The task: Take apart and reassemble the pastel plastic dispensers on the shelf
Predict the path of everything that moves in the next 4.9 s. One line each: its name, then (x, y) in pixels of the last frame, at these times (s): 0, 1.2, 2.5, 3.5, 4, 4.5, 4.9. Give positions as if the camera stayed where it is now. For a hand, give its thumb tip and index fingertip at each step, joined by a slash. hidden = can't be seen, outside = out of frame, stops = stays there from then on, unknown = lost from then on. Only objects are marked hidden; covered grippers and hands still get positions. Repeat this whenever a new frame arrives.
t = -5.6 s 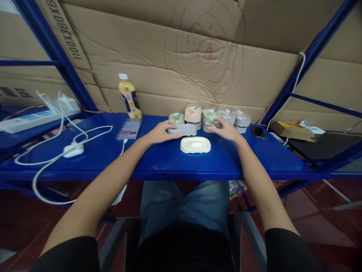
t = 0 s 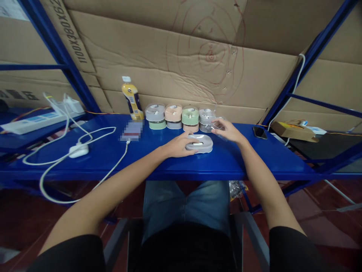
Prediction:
grey plastic dispenser: (199, 143) (199, 139) (242, 136) (235, 124) stops
grey plastic dispenser: hidden (222, 124) (222, 124) (222, 125) (228, 139) (195, 141) (199, 143)
clear plastic lid: (215, 125) (200, 136) (244, 134) hidden hidden hidden hidden
clear plastic lid: hidden hidden hidden hidden hidden (196, 139) (216, 132)
left hand: (197, 152)/(201, 140) (202, 152)/(197, 124) (197, 148)/(197, 135) (196, 148)/(195, 137) (197, 149)/(196, 136) (197, 156)/(199, 129) (198, 152)/(200, 141)
right hand: (209, 133)/(209, 125) (198, 147)/(190, 132) (238, 141)/(249, 132) (224, 134)/(220, 121) (221, 136)/(232, 132) (192, 152)/(190, 132) (210, 138)/(212, 130)

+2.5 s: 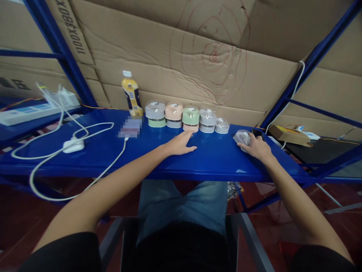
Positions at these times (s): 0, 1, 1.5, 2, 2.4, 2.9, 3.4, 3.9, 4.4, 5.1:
grey plastic dispenser: (243, 138) (237, 127) stops
grey plastic dispenser: (222, 125) (222, 126) (227, 141) (196, 141) (199, 143) (188, 130) (199, 141) (197, 141) (198, 142) (212, 145)
clear plastic lid: hidden hidden hidden (196, 139) (216, 133) (220, 134) (208, 135) (198, 138) (198, 140) (212, 142)
left hand: (196, 148)/(197, 134) (196, 148)/(195, 137) (197, 149)/(196, 136) (196, 156)/(199, 129) (197, 152)/(200, 141) (187, 135)/(183, 134) (199, 151)/(200, 130) (197, 153)/(198, 129) (193, 154)/(198, 131) (193, 147)/(195, 136)
right hand: (237, 143)/(248, 134) (223, 135)/(220, 122) (221, 137)/(231, 133) (192, 152)/(190, 132) (210, 139)/(211, 131) (214, 139)/(215, 132) (205, 143)/(205, 128) (193, 149)/(192, 131) (197, 157)/(193, 133) (212, 156)/(214, 138)

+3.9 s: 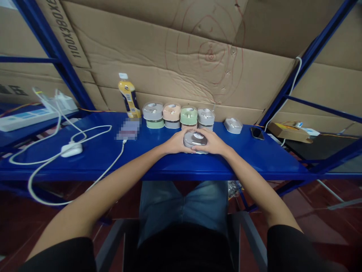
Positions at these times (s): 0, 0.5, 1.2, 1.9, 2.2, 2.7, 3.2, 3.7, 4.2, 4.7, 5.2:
grey plastic dispenser: (206, 116) (206, 116) (206, 116) (206, 116) (205, 117) (206, 114) (193, 125) (193, 140) (196, 141) (184, 134) (193, 137)
grey plastic dispenser: (196, 141) (196, 142) (211, 144) (220, 125) hidden hidden hidden (221, 124) stops
clear plastic lid: (197, 138) (197, 140) (211, 142) hidden hidden hidden hidden hidden hidden hidden hidden
clear plastic lid: hidden hidden hidden hidden hidden hidden hidden (193, 137) (214, 120) (212, 128) (200, 133)
left hand: (196, 153)/(197, 129) (192, 154)/(197, 131) (192, 147)/(193, 136) (192, 146)/(191, 140) (192, 146)/(191, 141) (192, 146)/(191, 141) (185, 120)/(192, 126) (192, 151)/(195, 130) (193, 148)/(196, 143) (181, 141)/(176, 138) (193, 149)/(192, 125)
right hand: (192, 149)/(191, 131) (196, 157)/(192, 133) (211, 155)/(213, 138) (224, 128)/(225, 123) (207, 126)/(209, 112) (208, 121)/(210, 109) (201, 125)/(199, 113) (194, 151)/(187, 132) (209, 126)/(212, 116) (209, 138)/(208, 128) (200, 144)/(195, 126)

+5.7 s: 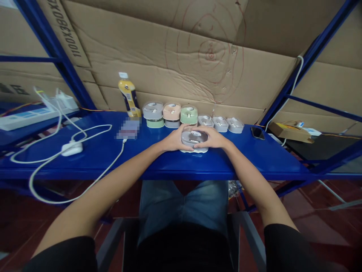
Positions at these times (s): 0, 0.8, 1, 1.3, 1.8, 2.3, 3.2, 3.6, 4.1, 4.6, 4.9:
green plastic dispenser: (189, 115) (189, 115) (189, 115) (189, 115) (191, 114) (190, 115) (195, 136) (190, 138) (194, 140) (184, 132) (187, 132)
grey plastic dispenser: (194, 139) (198, 129) (229, 104) (239, 114) (236, 117) stops
clear plastic lid: (195, 136) (199, 127) hidden hidden hidden hidden hidden hidden hidden hidden hidden
clear plastic lid: hidden hidden hidden hidden hidden hidden (200, 132) (193, 136) (217, 123) (216, 128) (215, 123)
left hand: (194, 151)/(194, 125) (188, 139)/(186, 118) (188, 135)/(185, 118) (190, 138)/(189, 123) (192, 129)/(197, 112) (194, 127)/(198, 113) (186, 142)/(195, 129) (192, 150)/(193, 125) (194, 151)/(195, 142) (183, 138)/(178, 136) (187, 141)/(186, 131)
right hand: (194, 148)/(187, 131) (200, 141)/(199, 118) (222, 115)/(236, 102) (233, 120)/(247, 113) (231, 120)/(247, 115) (242, 116)/(247, 116) (195, 143)/(194, 127) (186, 147)/(188, 131) (213, 125)/(213, 122) (210, 136)/(212, 129) (209, 132)/(211, 124)

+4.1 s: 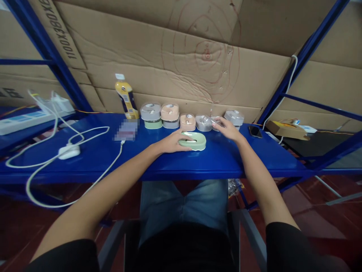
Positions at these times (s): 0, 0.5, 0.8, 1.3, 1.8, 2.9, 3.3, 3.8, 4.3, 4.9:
green plastic dispenser: (193, 141) (182, 132) (185, 132) (192, 139) (194, 140) (194, 135) (219, 109) (218, 115) stops
peach plastic dispenser: (188, 122) (188, 122) (188, 122) (188, 122) (188, 122) (188, 122) (188, 122) (188, 123) (189, 134) (191, 139)
clear plastic lid: (215, 122) (214, 128) (213, 123) (195, 136) (196, 137) (195, 133) hidden hidden hidden hidden
clear plastic lid: hidden hidden hidden hidden hidden hidden hidden hidden (191, 132) (207, 123)
left hand: (193, 151)/(194, 142) (182, 138)/(176, 136) (185, 141)/(184, 131) (194, 151)/(192, 124) (195, 154)/(193, 123) (193, 147)/(191, 122) (189, 136)/(191, 121) (192, 135)/(192, 124) (189, 144)/(192, 131) (188, 147)/(194, 135)
right hand: (211, 125)/(211, 121) (208, 136)/(210, 129) (208, 132)/(209, 124) (190, 146)/(190, 130) (189, 146)/(189, 131) (197, 147)/(193, 126) (214, 115)/(225, 107) (212, 116)/(223, 113) (187, 141)/(188, 123) (202, 129)/(203, 123)

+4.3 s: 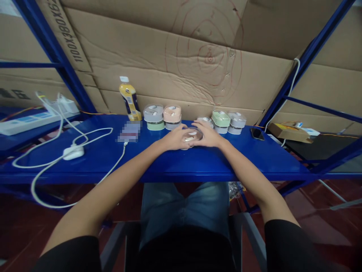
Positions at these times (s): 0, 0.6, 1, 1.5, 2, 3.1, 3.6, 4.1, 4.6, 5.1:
clear plastic lid: (193, 134) (209, 126) (214, 124) (203, 131) (197, 137) (197, 136) (197, 136) (195, 135) (196, 136) (193, 137)
left hand: (191, 146)/(194, 133) (190, 149)/(195, 137) (185, 137)/(183, 136) (195, 148)/(190, 126) (196, 150)/(192, 125) (196, 151)/(193, 127) (195, 148)/(192, 126) (194, 146)/(191, 126) (194, 147)/(192, 129) (191, 147)/(191, 131)
right hand: (189, 143)/(190, 125) (205, 131)/(205, 125) (212, 127)/(211, 123) (201, 142)/(199, 126) (193, 148)/(190, 130) (193, 149)/(189, 132) (195, 147)/(191, 130) (198, 148)/(193, 129) (198, 148)/(194, 130) (198, 143)/(194, 130)

